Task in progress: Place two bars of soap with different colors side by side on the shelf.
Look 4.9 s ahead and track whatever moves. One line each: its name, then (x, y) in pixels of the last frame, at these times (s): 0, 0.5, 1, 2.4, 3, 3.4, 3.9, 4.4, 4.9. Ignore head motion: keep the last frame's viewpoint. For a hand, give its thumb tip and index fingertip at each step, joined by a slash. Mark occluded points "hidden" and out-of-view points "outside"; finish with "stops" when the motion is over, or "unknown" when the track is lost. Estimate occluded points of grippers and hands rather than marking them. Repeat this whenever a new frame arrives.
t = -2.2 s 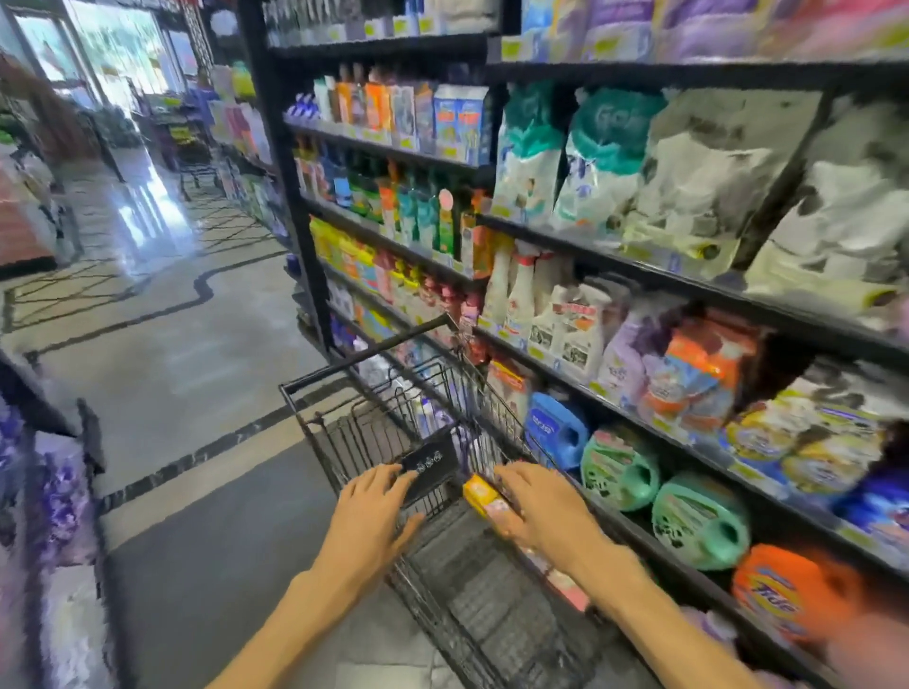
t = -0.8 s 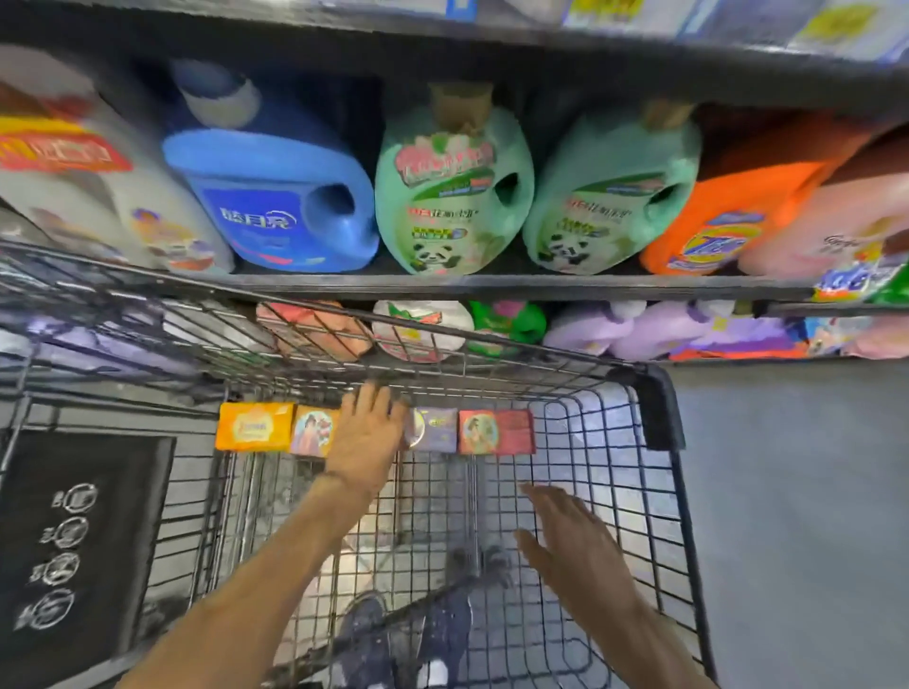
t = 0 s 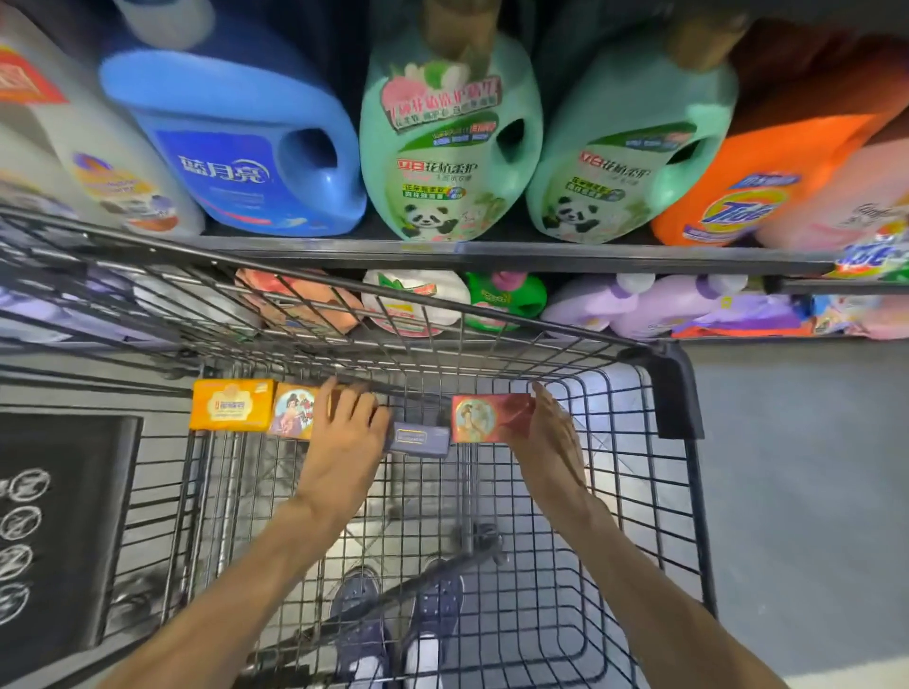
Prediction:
blue-purple soap box: (418, 439) (403, 461) (416, 485) hidden hidden hidden hidden hidden hidden
pink soap box: (491, 419) (490, 450) (600, 506) hidden hidden hidden hidden hidden hidden
left hand: (369, 446)/(370, 427) (379, 490)/(376, 455) (376, 549)/(375, 474) unknown
right hand: (499, 426)/(530, 388) (504, 468)/(515, 441) (656, 572)/(677, 513) unknown

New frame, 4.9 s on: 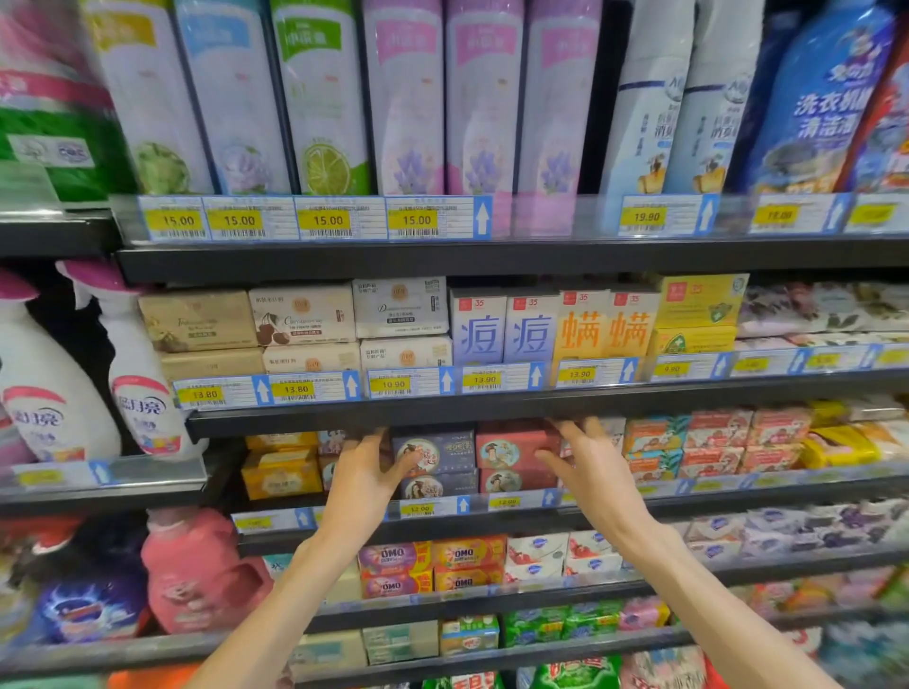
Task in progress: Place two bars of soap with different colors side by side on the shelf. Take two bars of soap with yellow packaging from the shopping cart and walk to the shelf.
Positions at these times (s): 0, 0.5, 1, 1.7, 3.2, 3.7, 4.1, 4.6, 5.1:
left hand: (422, 449)/(398, 438) (419, 447)/(398, 432) (418, 459)/(392, 426) outside unknown
right hand: (540, 454)/(550, 422) (556, 455)/(556, 433) (539, 460)/(540, 429) outside unknown

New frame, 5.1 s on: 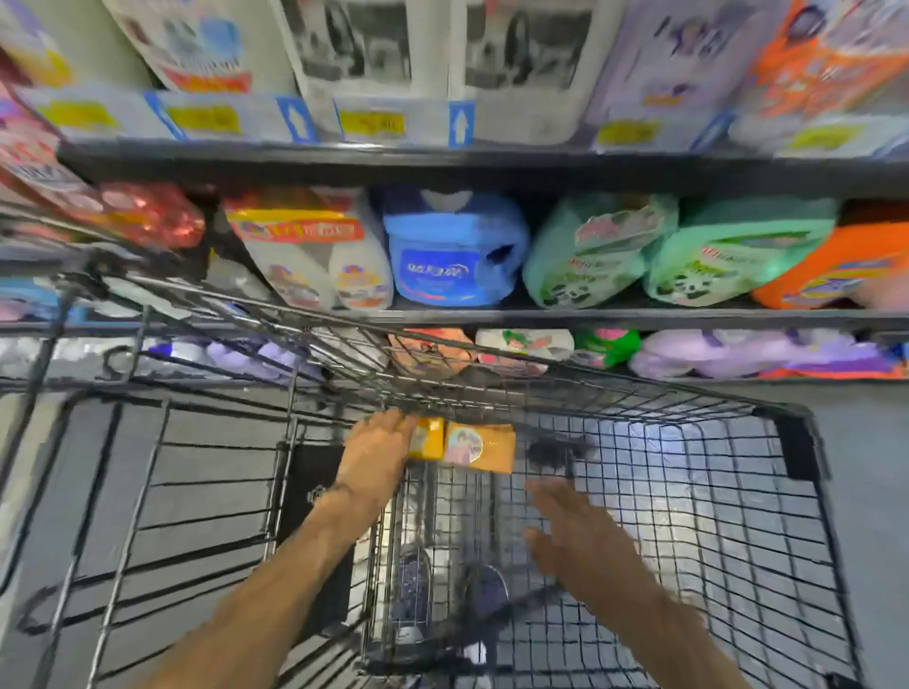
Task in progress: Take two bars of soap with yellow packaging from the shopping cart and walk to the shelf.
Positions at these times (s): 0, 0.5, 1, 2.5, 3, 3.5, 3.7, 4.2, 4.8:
left hand: (396, 459)/(412, 419) (389, 439)/(399, 409) (398, 455)/(397, 419) unknown
right hand: (526, 531)/(524, 485) (505, 514)/(505, 473) (488, 463)/(502, 432) unknown

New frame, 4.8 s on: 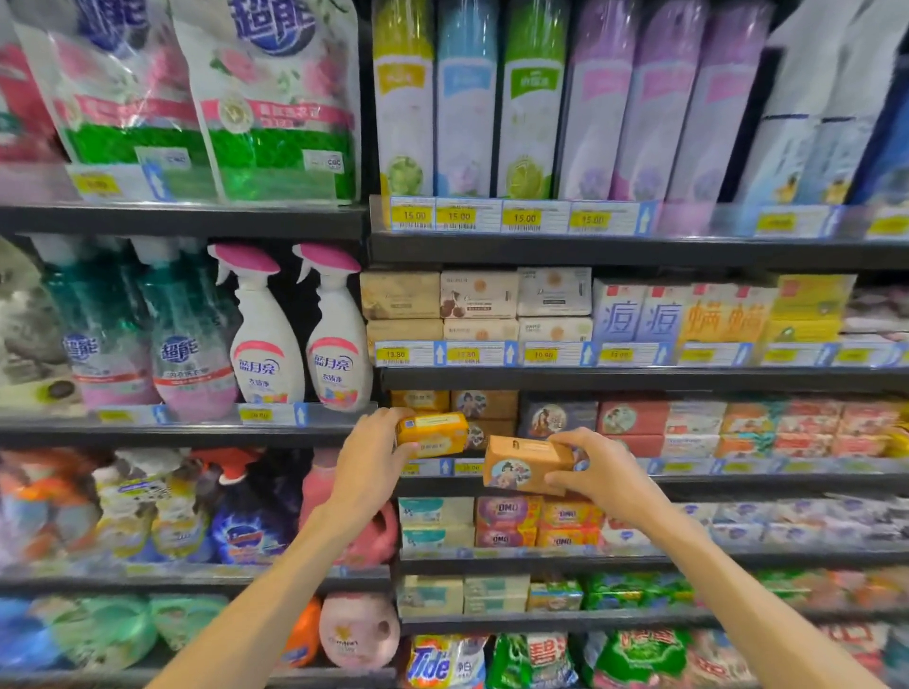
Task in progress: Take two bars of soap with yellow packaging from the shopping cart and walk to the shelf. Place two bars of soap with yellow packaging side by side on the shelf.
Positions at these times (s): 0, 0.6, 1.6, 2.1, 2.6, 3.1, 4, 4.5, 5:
orange soap box with portrait: (527, 466) (512, 457) (481, 438) (479, 441) (478, 441) (472, 434) hidden hidden hidden
left hand: (417, 443)/(413, 414) (397, 454)/(411, 426) (388, 455)/(403, 430) (393, 458)/(409, 429) (393, 463)/(409, 429) (399, 477)/(408, 450) outside unknown
right hand: (548, 476)/(552, 437) (528, 468)/(531, 430) (500, 449)/(501, 416) (527, 473)/(516, 450) (516, 465)/(508, 443) (447, 463)/(446, 445) outside unknown

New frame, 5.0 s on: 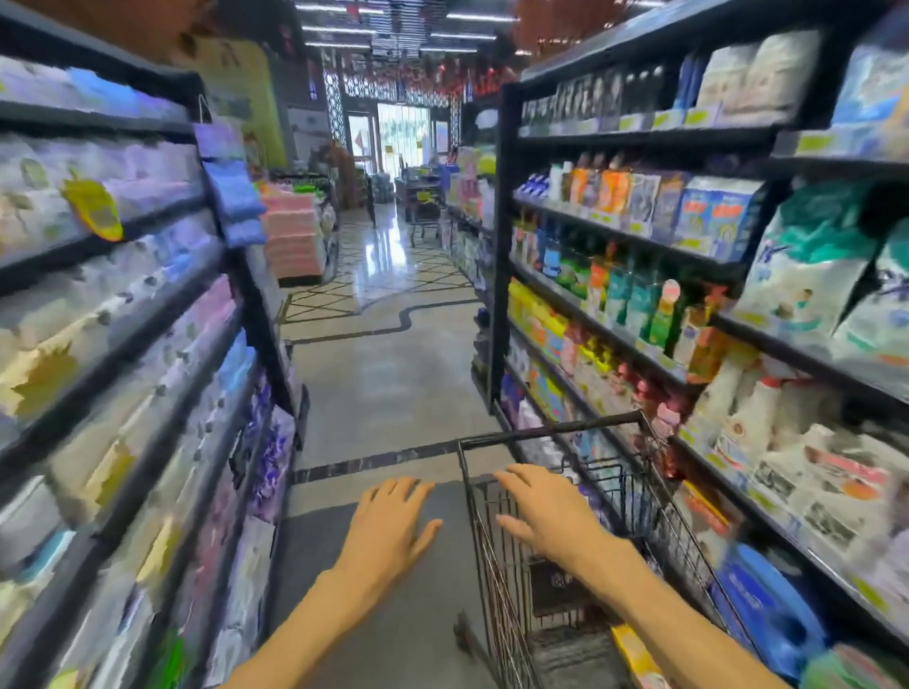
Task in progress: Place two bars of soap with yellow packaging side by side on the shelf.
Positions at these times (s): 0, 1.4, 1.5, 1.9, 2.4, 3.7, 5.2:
yellow soap bar: (631, 646) (631, 646) (631, 646) (631, 646) (629, 656) outside hidden
orange soap box with portrait: (650, 679) (650, 679) (650, 679) (650, 679) outside outside hidden
left hand: (437, 523)/(426, 500) (613, 616)/(648, 624) (623, 628)/(649, 633) (633, 632)/(652, 633) (607, 626)/(635, 629) outside unknown
right hand: (498, 514)/(498, 468) outside outside outside outside outside unknown

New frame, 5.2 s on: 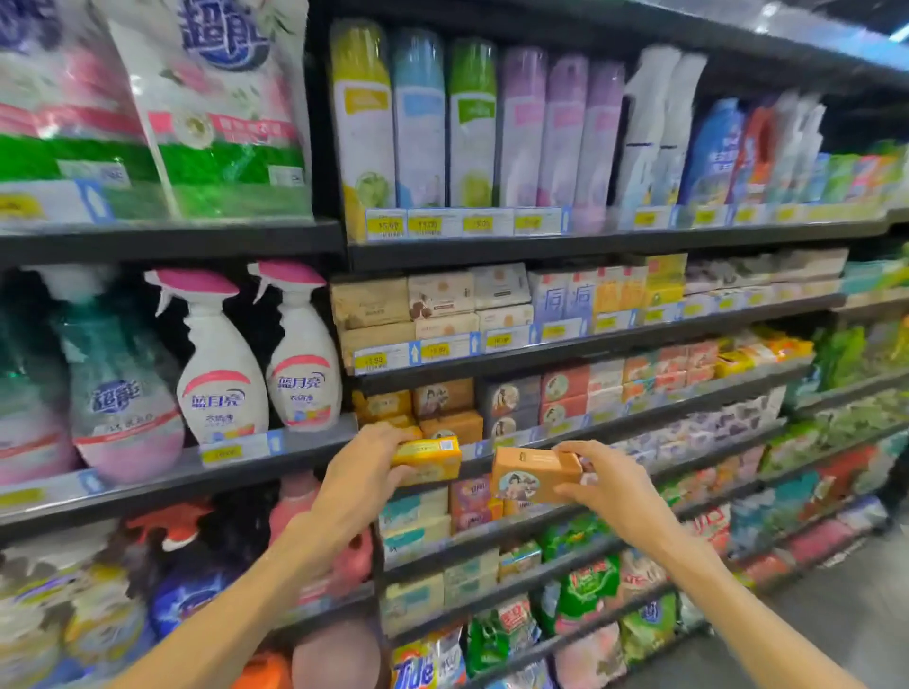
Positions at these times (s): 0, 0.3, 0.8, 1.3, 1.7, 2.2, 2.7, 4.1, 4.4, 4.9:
yellow soap bar: (425, 459) (426, 420) (413, 408) (410, 404) (415, 402) (416, 401) (416, 403) (404, 411) stops
orange soap box with portrait: (535, 476) (509, 431) (476, 411) (454, 405) (452, 407) (450, 403) (449, 404) (463, 398) stops
left hand: (418, 467)/(418, 435) (403, 436)/(395, 418) (378, 450)/(375, 425) (369, 459)/(381, 443) (369, 421)/(378, 419) (379, 421)/(384, 419) (381, 429)/(385, 418) (375, 423)/(368, 399) (375, 414)/(368, 414) (365, 415)/(363, 390)
right hand: (559, 493)/(557, 451) (527, 441)/(521, 407) (492, 417)/(485, 387) (473, 407)/(468, 384) (488, 424)/(491, 407) (504, 429)/(495, 412) (497, 420)/(487, 404) (405, 406)/(405, 390) (405, 411)/(417, 405) (405, 407)/(411, 394)

